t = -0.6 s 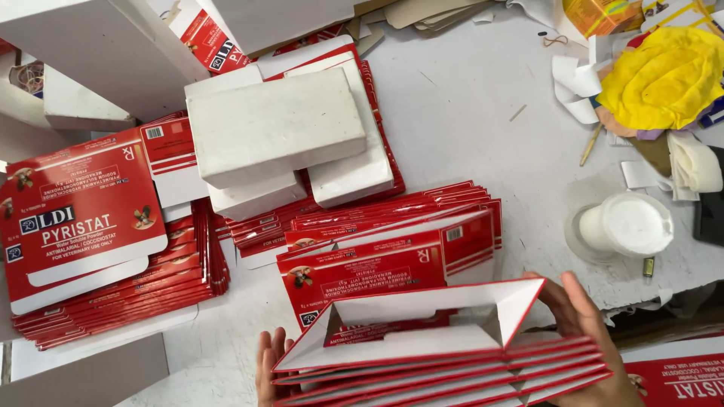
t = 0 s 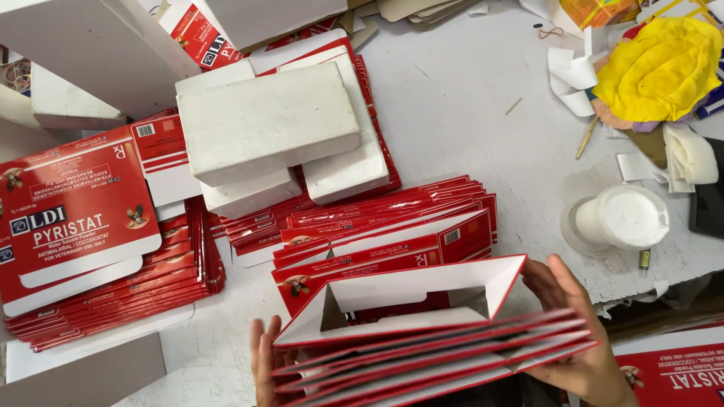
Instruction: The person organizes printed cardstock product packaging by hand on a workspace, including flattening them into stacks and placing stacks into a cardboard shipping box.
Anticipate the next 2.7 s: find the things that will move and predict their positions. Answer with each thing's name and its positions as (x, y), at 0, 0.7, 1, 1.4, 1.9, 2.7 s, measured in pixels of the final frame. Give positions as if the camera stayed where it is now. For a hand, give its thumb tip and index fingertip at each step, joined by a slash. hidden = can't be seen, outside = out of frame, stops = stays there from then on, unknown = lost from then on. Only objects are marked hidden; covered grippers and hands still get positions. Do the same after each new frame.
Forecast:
bunch of red and white folded cartons: (428, 337) (415, 325) (415, 323) (414, 317) (409, 312) (386, 303)
left hand: (285, 366)/(261, 336) (303, 370)/(276, 330) (303, 379)/(273, 335) (287, 366)/(254, 333) outside/(290, 313) (332, 314)/(241, 272)
right hand: (523, 362)/(551, 260) (514, 350)/(533, 261) (512, 359)/(537, 251) (516, 375)/(560, 244) (558, 389)/(524, 248) (487, 287)/(528, 189)

